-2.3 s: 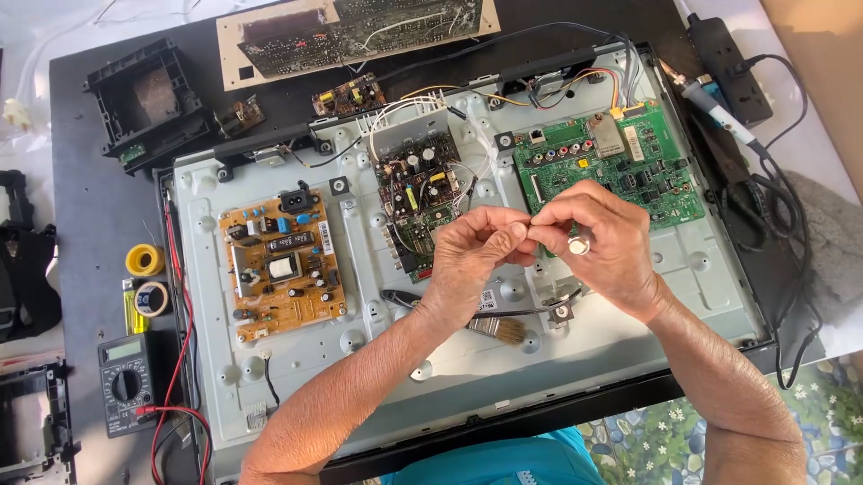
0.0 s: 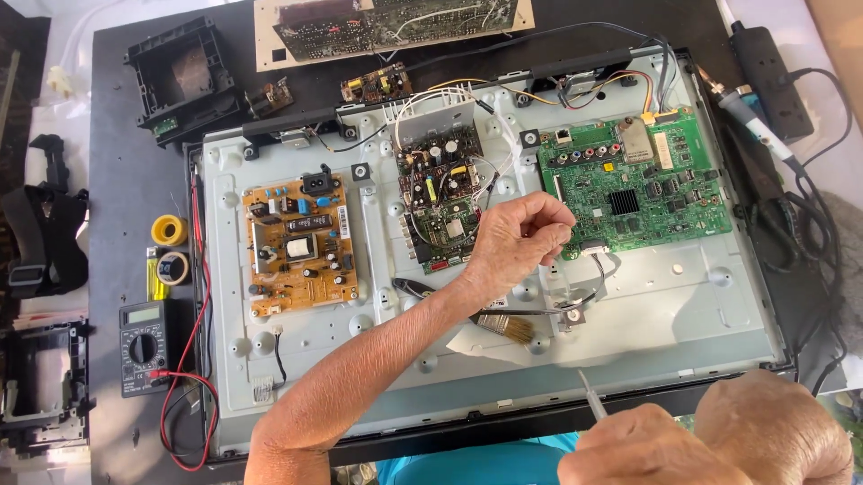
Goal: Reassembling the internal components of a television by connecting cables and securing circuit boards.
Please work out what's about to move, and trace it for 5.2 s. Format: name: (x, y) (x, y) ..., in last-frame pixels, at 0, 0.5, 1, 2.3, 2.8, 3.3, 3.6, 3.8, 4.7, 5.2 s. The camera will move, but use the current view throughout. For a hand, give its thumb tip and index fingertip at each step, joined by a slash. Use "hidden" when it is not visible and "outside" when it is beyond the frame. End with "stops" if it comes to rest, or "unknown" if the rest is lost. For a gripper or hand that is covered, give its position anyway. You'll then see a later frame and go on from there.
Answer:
clear-handled tester screwdriver: hidden hidden (613, 366) (672, 221) (641, 236) (624, 233) (638, 223) (649, 217) (608, 135) (594, 135)
tiny metal screw: (574, 224) (570, 213) (561, 207) (553, 183) (549, 184) (549, 183) (548, 166) (550, 157) (562, 157) hidden
left hand: (566, 231)/(571, 231) (562, 218)/(570, 211) (559, 212)/(560, 208) (545, 191)/(554, 183) (540, 189)/(550, 182) (536, 187)/(546, 180) (539, 172)/(547, 166) (545, 162)/(549, 156) (565, 156)/(562, 154) (570, 165)/(559, 162)

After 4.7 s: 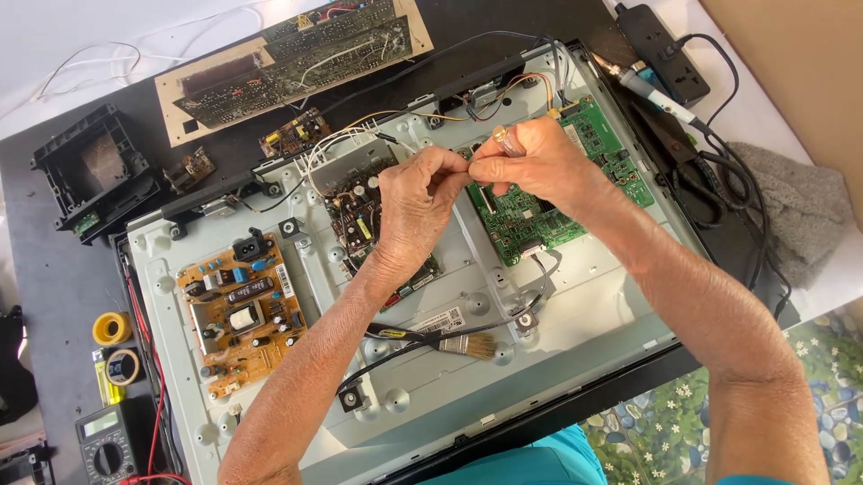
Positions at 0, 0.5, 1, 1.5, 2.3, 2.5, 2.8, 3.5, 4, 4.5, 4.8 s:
clear-handled tester screwdriver: (504, 140) (494, 142) (468, 175) (468, 187) (469, 183) (477, 204) (485, 233) (498, 238) (501, 240) (478, 190) (468, 182)
tiny metal screw: (468, 170) hidden hidden hidden hidden (449, 206) (453, 220) (463, 217) (468, 228) hidden hidden
left hand: (470, 169)/(466, 168) (475, 177)/(464, 176) (425, 190)/(417, 197) (455, 242)/(466, 225) (441, 214)/(457, 205) (434, 204)/(452, 209) (450, 218)/(458, 224) (460, 214)/(470, 222) (468, 228)/(474, 234) (446, 255)/(453, 258) (433, 271)/(442, 273)
right hand: (472, 170)/(473, 172) (471, 175)/(475, 175) (462, 180)/(466, 173) (462, 186)/(468, 183) (460, 186)/(456, 185) (450, 198)/(452, 196) (447, 216)/(453, 218) (466, 208)/(464, 216) (471, 225)/(471, 228) (471, 181)/(476, 180) (470, 178)/(470, 183)

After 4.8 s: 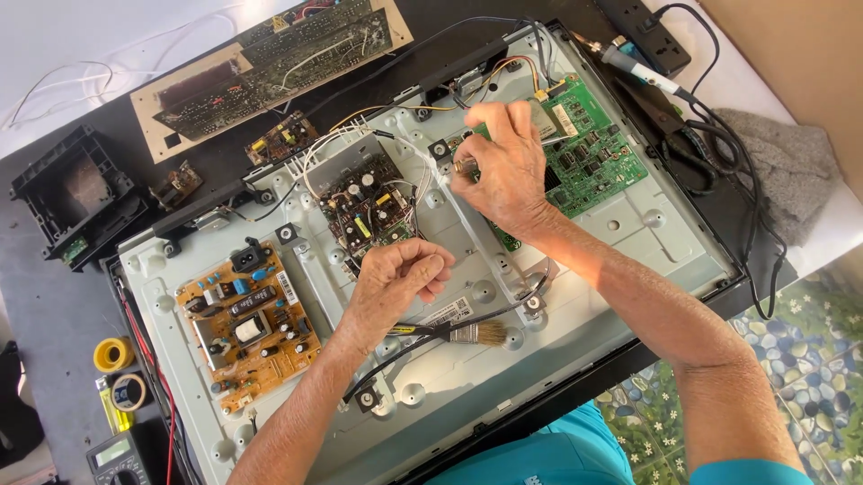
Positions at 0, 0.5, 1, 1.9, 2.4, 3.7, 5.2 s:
left hand: (441, 260)/(450, 262) (434, 272)/(446, 274) (430, 276)/(441, 276) (437, 274)/(451, 277) (442, 275)/(456, 278) (449, 260)/(462, 249) (449, 223)/(440, 180)
right hand: (468, 164)/(469, 169) (456, 170)/(462, 164) (453, 174)/(461, 169) (452, 170)/(459, 169) stops

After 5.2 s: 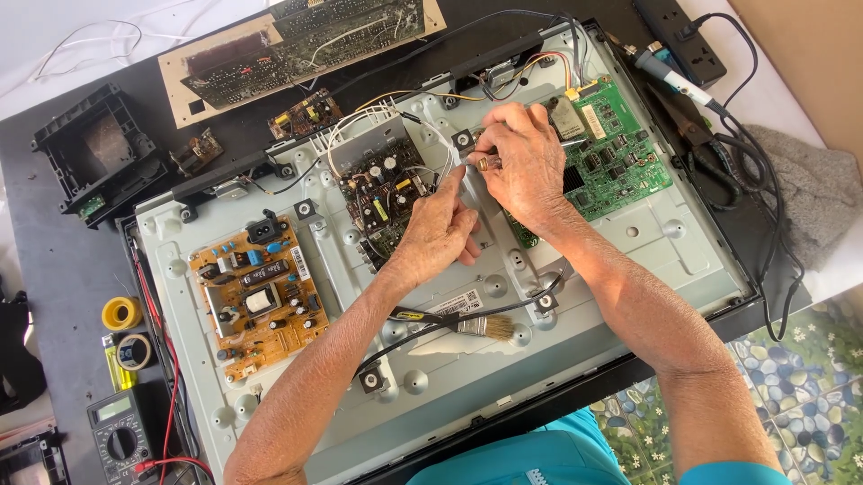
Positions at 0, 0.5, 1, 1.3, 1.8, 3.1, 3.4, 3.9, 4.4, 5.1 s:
clear-handled tester screwdriver: (488, 163) (489, 163) (491, 164) (493, 167) (494, 169) (493, 172) stops
left hand: (471, 212)/(465, 169) (475, 205)/(472, 164) (477, 209)/(476, 162) (477, 206)/(473, 162) (477, 205)/(473, 165) (478, 211)/(474, 163) (442, 159)/(462, 138) (456, 149)/(457, 142) stops
right hand: (471, 157)/(488, 157) (476, 156)/(489, 156) (477, 159)/(488, 158) (481, 163)/(485, 157) (482, 161)/(477, 156) (485, 168)/(473, 154) (497, 172)/(474, 155) (486, 163)/(478, 167) (483, 158)/(476, 166) (482, 155)/(472, 162)

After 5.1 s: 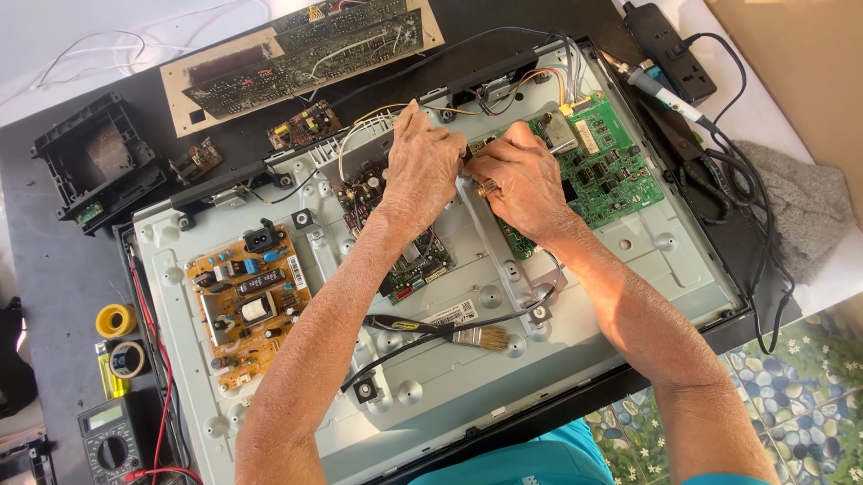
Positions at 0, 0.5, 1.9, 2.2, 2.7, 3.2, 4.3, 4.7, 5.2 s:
clear-handled tester screwdriver: (487, 187) (488, 185) (528, 154) (516, 160) (516, 160) (508, 145) (477, 132) (470, 142) (486, 135)
right hand: (478, 168)/(469, 174) (478, 175)/(471, 176) (501, 160)/(499, 150) (495, 165)/(493, 156) (492, 165)/(493, 158) (480, 151)/(507, 109) (453, 142)/(458, 112) (470, 140)/(474, 117) (466, 125)/(491, 131)

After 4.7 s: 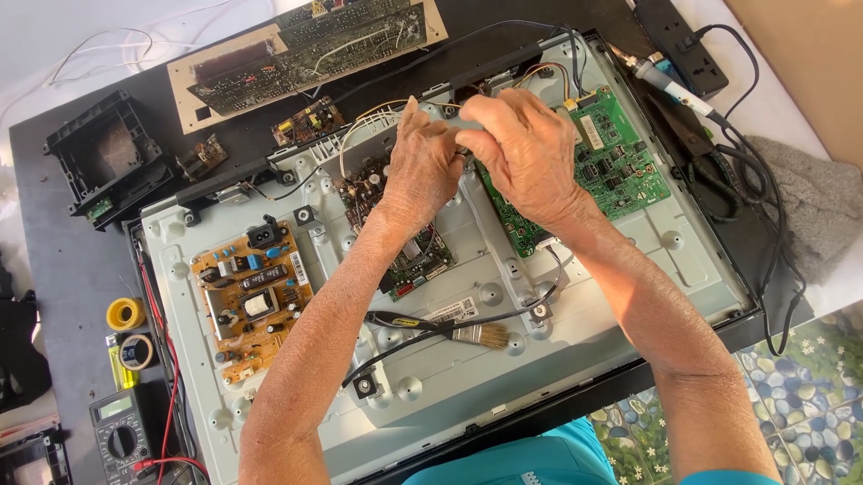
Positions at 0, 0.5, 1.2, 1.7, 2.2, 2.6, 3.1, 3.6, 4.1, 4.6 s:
clear-handled tester screwdriver: (465, 140) (482, 132) (482, 141) (486, 145) (494, 141) (488, 136) (481, 133) (469, 148) (459, 144) (470, 134)
left hand: (454, 158)/(452, 151) (460, 163)/(458, 150) (493, 161)/(473, 156) (478, 157)/(479, 153) (501, 159)/(497, 160) (495, 156)/(500, 162) (495, 155)/(481, 164) (491, 159)/(494, 167) (475, 157)/(484, 149) (493, 156)/(480, 157)
right hand: (464, 138)/(470, 115) (461, 123)/(487, 129) (458, 144)/(481, 147) (462, 144)/(487, 152) (461, 143)/(506, 151) (460, 148)/(491, 150) (463, 144)/(490, 138) (462, 148)/(436, 138) (460, 140)/(450, 139) (456, 132)/(457, 135)

